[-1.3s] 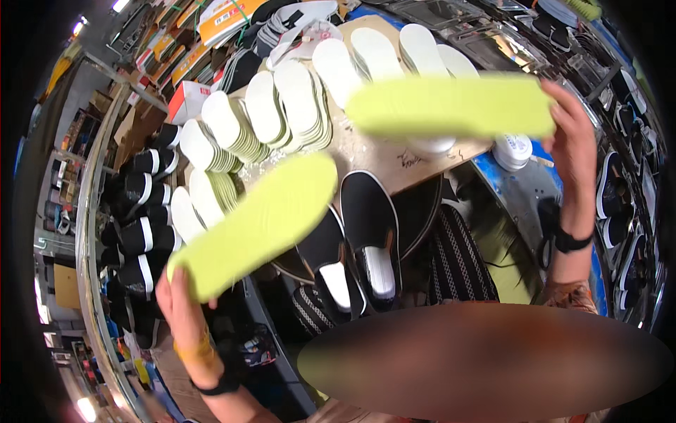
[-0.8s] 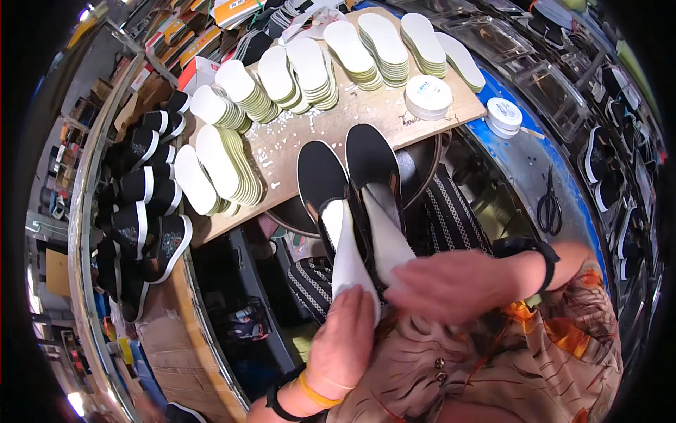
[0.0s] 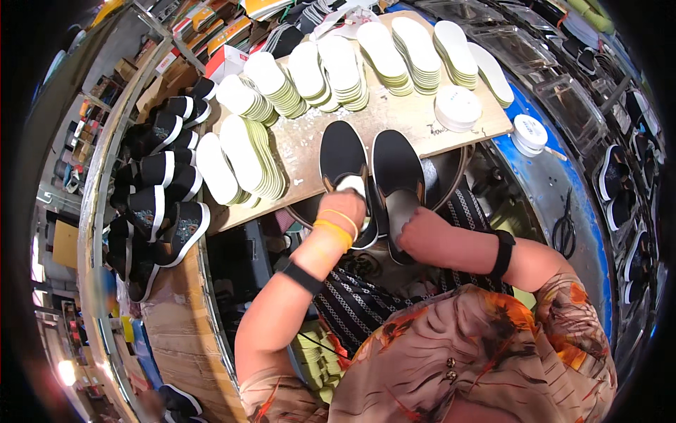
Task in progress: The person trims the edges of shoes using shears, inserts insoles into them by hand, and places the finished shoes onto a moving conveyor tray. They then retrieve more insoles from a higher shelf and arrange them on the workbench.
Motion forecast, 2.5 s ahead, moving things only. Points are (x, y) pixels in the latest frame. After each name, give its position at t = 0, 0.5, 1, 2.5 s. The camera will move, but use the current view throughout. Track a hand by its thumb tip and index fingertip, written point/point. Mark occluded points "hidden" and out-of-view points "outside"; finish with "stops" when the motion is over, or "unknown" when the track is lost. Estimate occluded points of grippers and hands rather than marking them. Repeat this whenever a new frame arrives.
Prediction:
black slip-on shoe: (344, 174) (356, 170) (352, 168) (79, 228)
black slip-on shoe: (398, 186) (407, 181) (402, 186) (88, 184)
left hand: (356, 213)/(355, 208) (368, 212)/(368, 199) (382, 199)/(371, 176) (74, 183)/(59, 185)
right hand: (416, 249)/(415, 243) (426, 238)/(407, 209) (448, 214)/(435, 189) (403, 247)/(402, 236)

